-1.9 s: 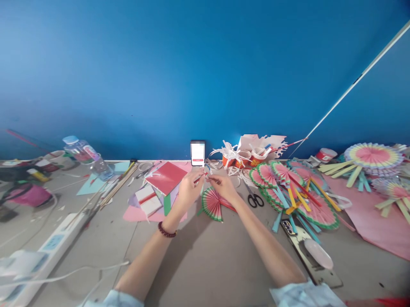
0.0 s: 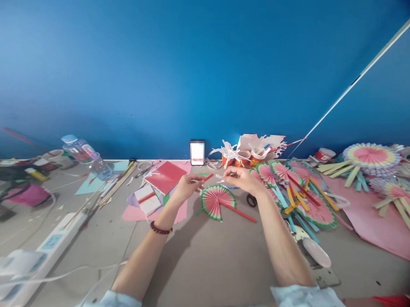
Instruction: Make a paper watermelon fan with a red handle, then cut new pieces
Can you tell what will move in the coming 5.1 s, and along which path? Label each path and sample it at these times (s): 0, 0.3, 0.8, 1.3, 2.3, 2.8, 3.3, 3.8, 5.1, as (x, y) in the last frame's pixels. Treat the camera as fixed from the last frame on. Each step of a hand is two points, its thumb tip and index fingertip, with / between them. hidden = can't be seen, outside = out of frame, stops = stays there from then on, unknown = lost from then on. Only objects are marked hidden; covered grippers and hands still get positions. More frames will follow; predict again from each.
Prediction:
red paper handle strip: (206, 179) (209, 182) stops
left hand: (207, 181)/(208, 180) (205, 188)/(210, 182) (206, 192)/(213, 186) (205, 193)/(213, 188) (213, 189)/(213, 190) (210, 189)/(210, 190) (210, 190)/(210, 191) (208, 189)/(209, 190) (205, 187)/(208, 189)
right hand: (224, 178)/(224, 178) (219, 184)/(218, 186) (219, 184)/(218, 186) stops

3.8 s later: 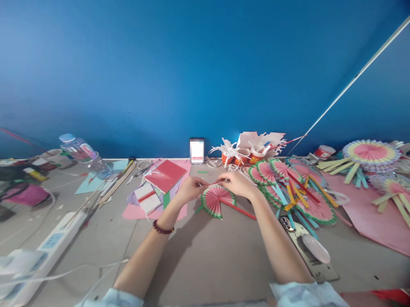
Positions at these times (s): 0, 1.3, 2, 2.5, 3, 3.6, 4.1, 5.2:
left hand: (208, 187)/(209, 189) (205, 185)/(208, 187) (206, 185)/(209, 186) (207, 186)/(211, 187) (206, 187)/(211, 187) (210, 187)/(212, 187) (215, 188)/(211, 194) (209, 196)/(220, 189)

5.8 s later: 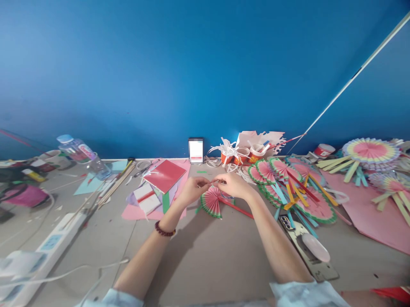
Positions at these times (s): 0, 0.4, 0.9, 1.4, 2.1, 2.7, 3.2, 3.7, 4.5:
red paper handle strip: (208, 185) (206, 186) (206, 185) (191, 199) (189, 194) (192, 196) (191, 195) (189, 191) (201, 179)
white double-sided tape strip: hidden hidden hidden (206, 181) (214, 185) (212, 177) hidden hidden hidden
left hand: (212, 185)/(212, 189) (209, 185)/(211, 188) (206, 184)/(209, 187) (208, 177)/(206, 183) (201, 172)/(200, 176) (206, 176)/(205, 180) (207, 176)/(204, 180) (199, 170)/(199, 176) (206, 178)/(207, 173)
right hand: (216, 184)/(212, 184) (213, 183)/(211, 180) (214, 182)/(212, 183) (213, 179)/(208, 179) (216, 173)/(211, 174) (217, 173)/(208, 165) (210, 179)/(206, 175) (215, 175)/(218, 182) (219, 176)/(216, 173)

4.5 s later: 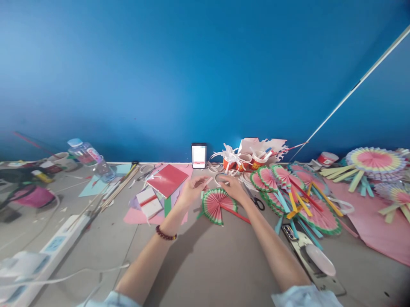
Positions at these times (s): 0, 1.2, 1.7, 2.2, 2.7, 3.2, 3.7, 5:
right hand: (221, 182)/(218, 179) (217, 179)/(214, 179) (214, 181)/(208, 180) (215, 181)/(210, 181) (214, 182)/(208, 182) (218, 180)/(213, 181) (239, 165)/(239, 166) (233, 156)/(229, 154)

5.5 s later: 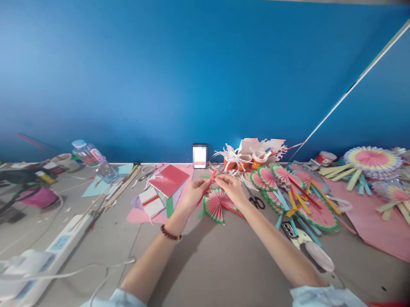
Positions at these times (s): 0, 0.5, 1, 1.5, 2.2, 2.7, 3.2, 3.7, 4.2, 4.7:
red paper handle strip: (209, 182) (230, 202) stops
left hand: (213, 180)/(213, 186) (220, 202)/(228, 203) unknown
right hand: (217, 179)/(215, 180) (236, 188)/(237, 190) (232, 205)/(229, 206) (231, 211)/(225, 210) (229, 213)/(222, 212) (228, 214)/(220, 212) (226, 215)/(220, 213) (223, 218)/(219, 219) (224, 219)/(220, 220) (228, 217)/(226, 222)

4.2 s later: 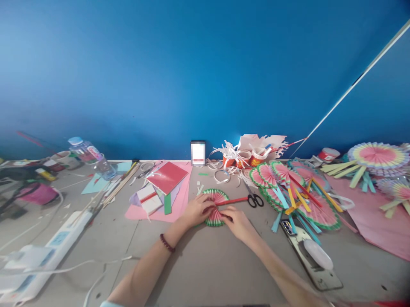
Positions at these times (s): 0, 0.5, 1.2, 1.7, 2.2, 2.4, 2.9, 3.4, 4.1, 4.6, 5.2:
pleated watermelon paper fan: (215, 208) (215, 208) (214, 211) (215, 212) (217, 210) (218, 210) (217, 212) (218, 212) (218, 210) (220, 216) (218, 217)
red paper handle strip: (232, 201) (231, 200) (222, 192) (226, 197) (229, 198) (230, 198) (233, 200) (231, 199) (229, 196) (237, 204) (240, 212)
left hand: (210, 208)/(217, 207) (211, 208)/(217, 207) (213, 211)/(216, 209) (213, 212)/(219, 204) (216, 211)/(217, 202) (216, 211)/(217, 202) (217, 213)/(219, 205) (217, 212)/(218, 203) (216, 209)/(217, 201) (217, 215)/(221, 207) (216, 216)/(222, 209)
right hand: (222, 216)/(217, 217) (226, 214)/(223, 219) (226, 212)/(224, 217) (222, 212)/(219, 215) (224, 212)/(219, 212) (222, 210)/(218, 210) (222, 209)/(218, 211) (227, 213)/(226, 216) (229, 210)/(224, 213) (227, 209)/(222, 211) (225, 212)/(220, 214)

